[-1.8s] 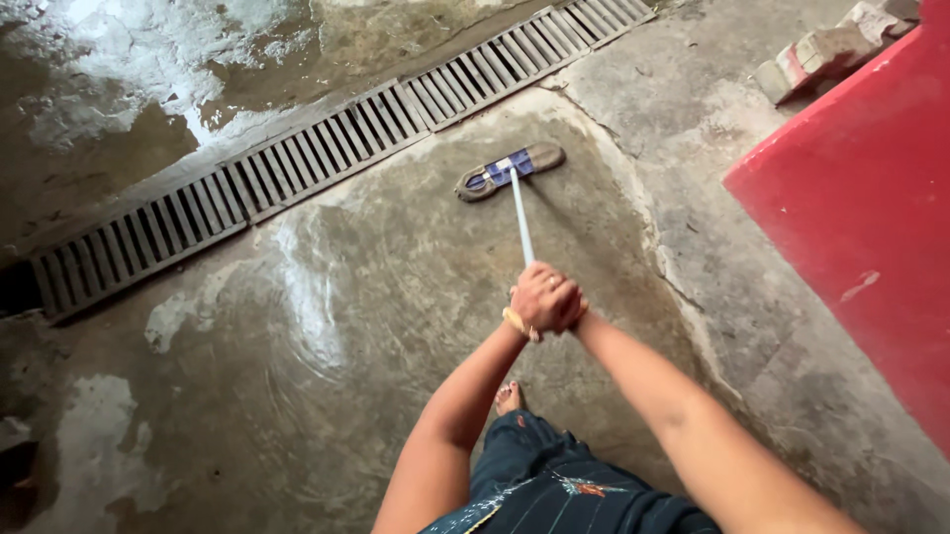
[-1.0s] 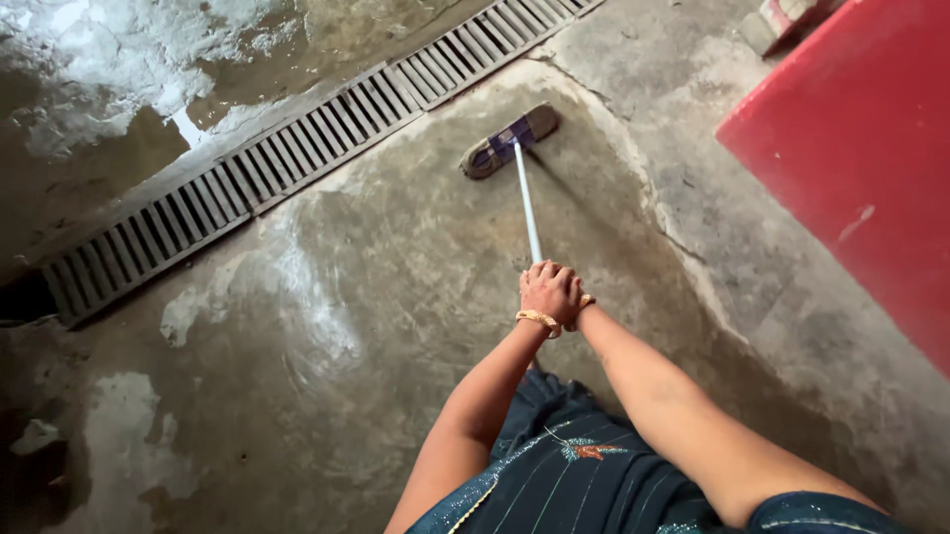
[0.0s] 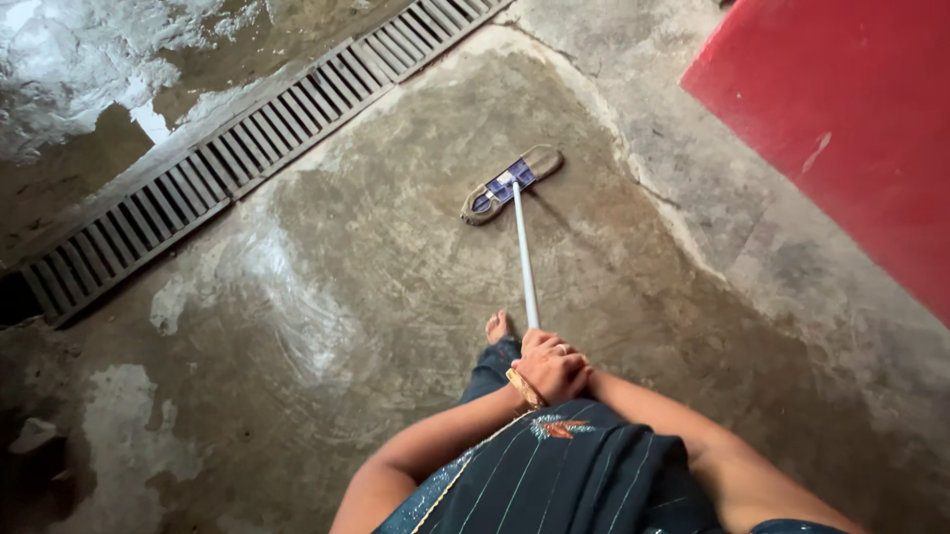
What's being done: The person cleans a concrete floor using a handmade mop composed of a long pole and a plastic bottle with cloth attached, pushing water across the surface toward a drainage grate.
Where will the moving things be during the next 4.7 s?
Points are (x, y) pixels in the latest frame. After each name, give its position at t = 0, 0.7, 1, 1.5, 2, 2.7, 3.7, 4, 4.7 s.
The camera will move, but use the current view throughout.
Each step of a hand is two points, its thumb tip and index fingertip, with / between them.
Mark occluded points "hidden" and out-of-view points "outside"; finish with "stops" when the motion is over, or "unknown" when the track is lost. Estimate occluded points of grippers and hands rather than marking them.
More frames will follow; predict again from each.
flat mop with pale pole and blue cloth-covered head: (524, 248) (514, 141) (515, 163) (518, 275) (533, 333) (511, 191) (521, 240) (534, 345) (547, 337)
left hand: (585, 374)/(578, 366) (550, 226)/(544, 222) (555, 271)/(552, 265) (558, 387)/(558, 374) (610, 496)/(617, 483) (549, 283)/(554, 272) (550, 358)/(555, 340) (573, 486)/(576, 465) (591, 479)/(599, 462)
right hand: (513, 357)/(512, 353) (510, 247)/(512, 243) (512, 276)/(513, 270) (504, 392)/(500, 380) (544, 450)/(532, 434) (508, 288)/(504, 273) (511, 358)/(500, 339) (537, 459)/(525, 440) (545, 456)/(528, 439)

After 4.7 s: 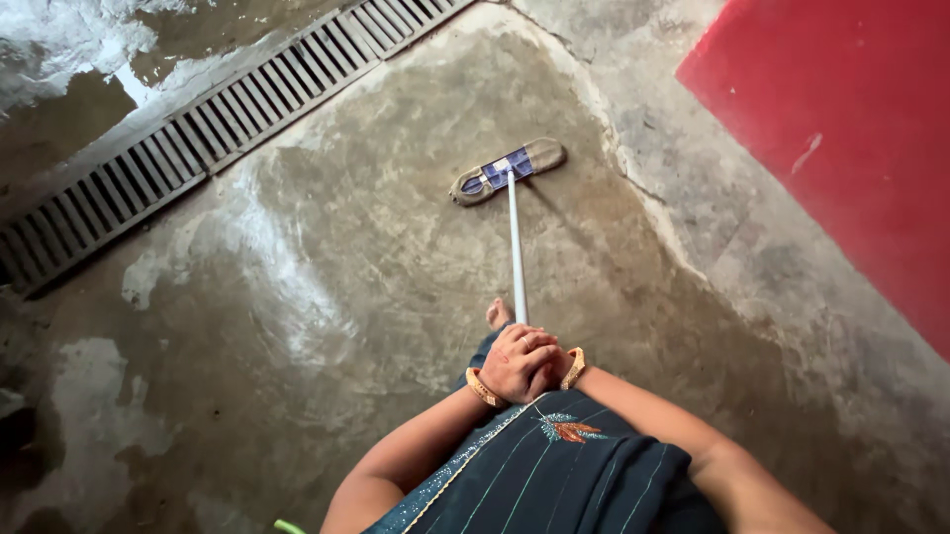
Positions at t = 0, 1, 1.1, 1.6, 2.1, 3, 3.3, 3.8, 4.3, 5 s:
flat mop with pale pole and blue cloth-covered head: (515, 240) (517, 98) (526, 115) (566, 286) (592, 299) (490, 134) (493, 150) (549, 309) (612, 400) (709, 505)
left hand: (547, 366)/(556, 349) (545, 181)/(547, 166) (555, 206)/(556, 190) (658, 409)/(655, 400) (696, 416)/(709, 392) (542, 217)/(548, 201) (532, 229)/(534, 208) (631, 404)/(626, 379) (751, 508)/(729, 473) outside
right hand: (508, 368)/(492, 352) (517, 178)/(513, 160) (525, 201)/(521, 183) (592, 374)/(575, 353) (631, 411)/(607, 394) (514, 245)/(501, 230) (505, 259)/(491, 251) (594, 395)/(574, 393) (670, 470)/(646, 469) outside

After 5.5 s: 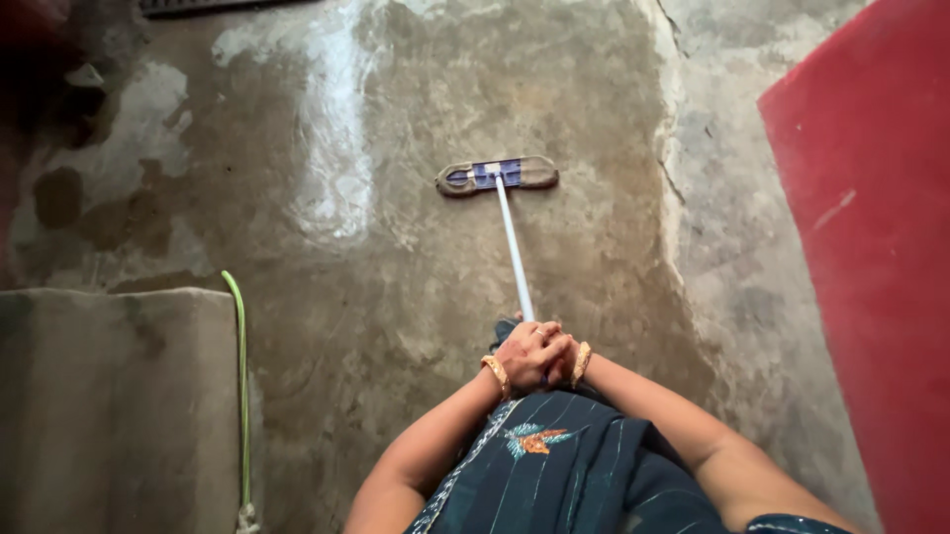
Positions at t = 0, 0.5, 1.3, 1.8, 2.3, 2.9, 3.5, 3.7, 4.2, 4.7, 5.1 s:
flat mop with pale pole and blue cloth-covered head: (512, 242) (505, 129) (517, 222) (509, 288) (501, 194) (493, 152) (471, 332) (468, 380) (480, 284) (460, 192) (461, 213)
left hand: (559, 364)/(569, 338) (542, 227)/(551, 205) (569, 335)/(580, 307) (552, 427)/(563, 401) (547, 303)/(554, 281) (532, 241)/(535, 223) (523, 460)/(519, 430) (526, 518)/(524, 489) (538, 410)/(539, 387) (490, 283)/(496, 265) (494, 303)/(505, 280)
right hand: (532, 371)/(521, 359) (512, 252)/(509, 246) (538, 347)/(530, 337) (525, 419)/(512, 404) (519, 317)/(502, 302) (504, 266)/(493, 256) (498, 423)/(489, 421) (498, 467)/(497, 473) (505, 402)/(497, 403) (477, 289)/(468, 276) (476, 298)/(468, 282)

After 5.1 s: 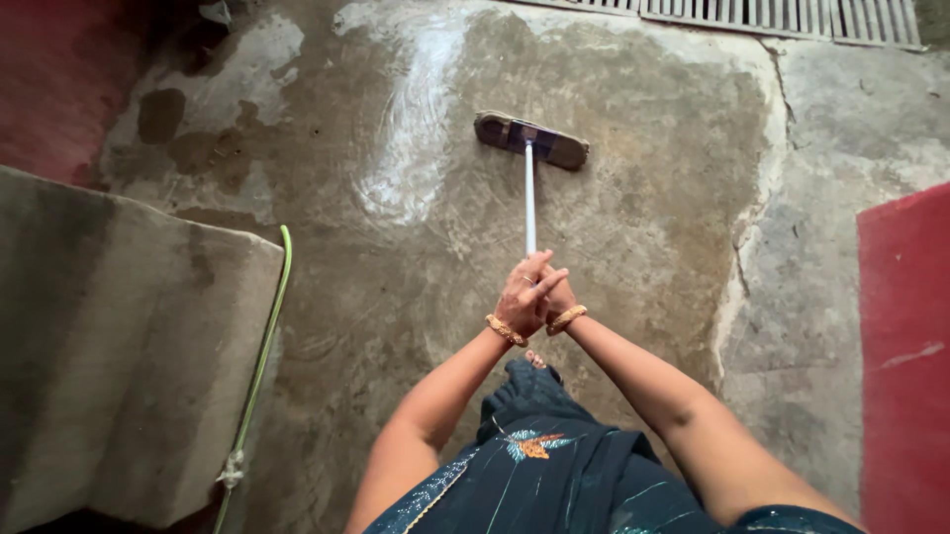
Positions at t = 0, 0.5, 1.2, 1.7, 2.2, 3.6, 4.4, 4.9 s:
flat mop with pale pole and blue cloth-covered head: (530, 194) (486, 336) (501, 250) (494, 166) (507, 248) (487, 210) (450, 109) (439, 70)
left hand: (543, 293)/(562, 272) (550, 494)/(567, 480) (543, 378)/(555, 373) (521, 249)/(526, 219) (563, 361)/(578, 341) (545, 306)/(555, 299) (490, 184)/(498, 169) (465, 147)/(474, 126)
right hand: (521, 286)/(516, 268) (510, 418)/(497, 400) (508, 348)/(496, 323) (498, 242)/(489, 224) (533, 348)/(525, 314) (510, 300)/(499, 276) (475, 191)/(468, 173) (462, 178)/(447, 155)

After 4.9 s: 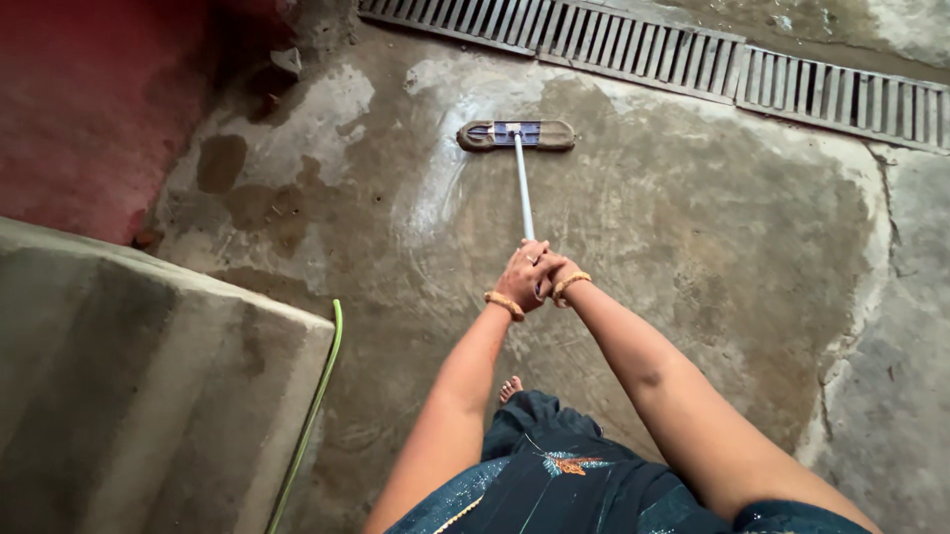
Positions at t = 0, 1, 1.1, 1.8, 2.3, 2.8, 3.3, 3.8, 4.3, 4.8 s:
flat mop with pale pole and blue cloth-covered head: (522, 182) (560, 371) (560, 375) (537, 266) (518, 201) (527, 289) (540, 395) (518, 344) (478, 227) (459, 258)
left hand: (551, 278)/(563, 258) (612, 526)/(625, 505) outside/(633, 518) (571, 395)/(585, 379) (553, 316)/(564, 301) (565, 437)/(579, 414) outside (550, 492)/(572, 484) (494, 348)/(502, 339) (472, 376)/(474, 367)
right hand: (536, 287)/(520, 261) (574, 485)/(551, 465) (579, 492)/(558, 472) (542, 392)/(525, 375) (529, 328)/(517, 315) (539, 424)/(525, 400) (544, 509)/(521, 479) (526, 421)/(531, 420) (475, 324)/(469, 301) (455, 351)/(452, 321)

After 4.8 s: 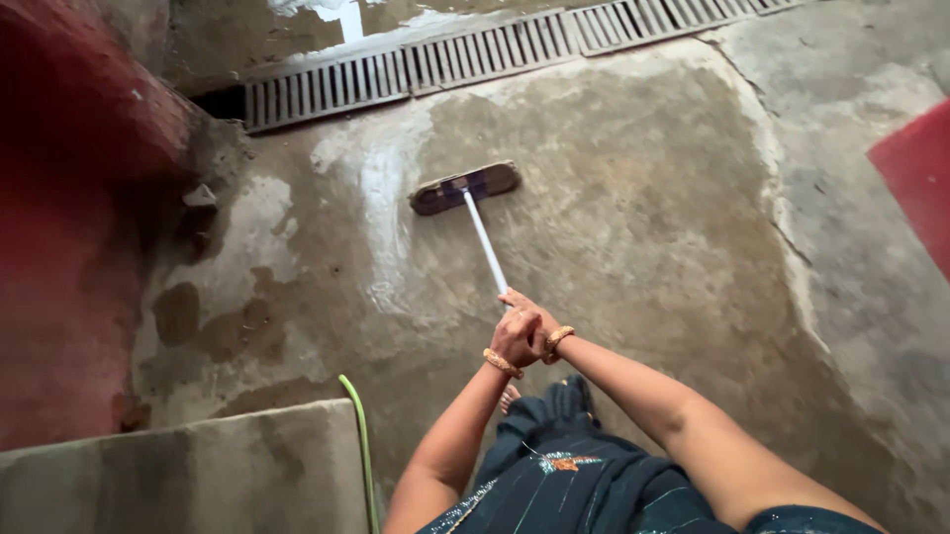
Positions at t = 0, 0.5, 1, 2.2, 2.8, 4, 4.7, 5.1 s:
flat mop with pale pole and blue cloth-covered head: (484, 237) (474, 366) (483, 440) outside (515, 427) (388, 316) (385, 262) (389, 198)
left hand: (539, 326)/(538, 316) (563, 465)/(562, 455) outside outside (626, 526)/(623, 515) (448, 416)/(448, 396) (445, 347)/(445, 329) (439, 267)/(437, 255)
right hand: (510, 323)/(496, 299) (524, 448)/(509, 421) (531, 507)/(511, 486) outside (565, 522)/(555, 507) (430, 385)/(433, 383) (424, 332)/(424, 331) (418, 285)/(416, 279)

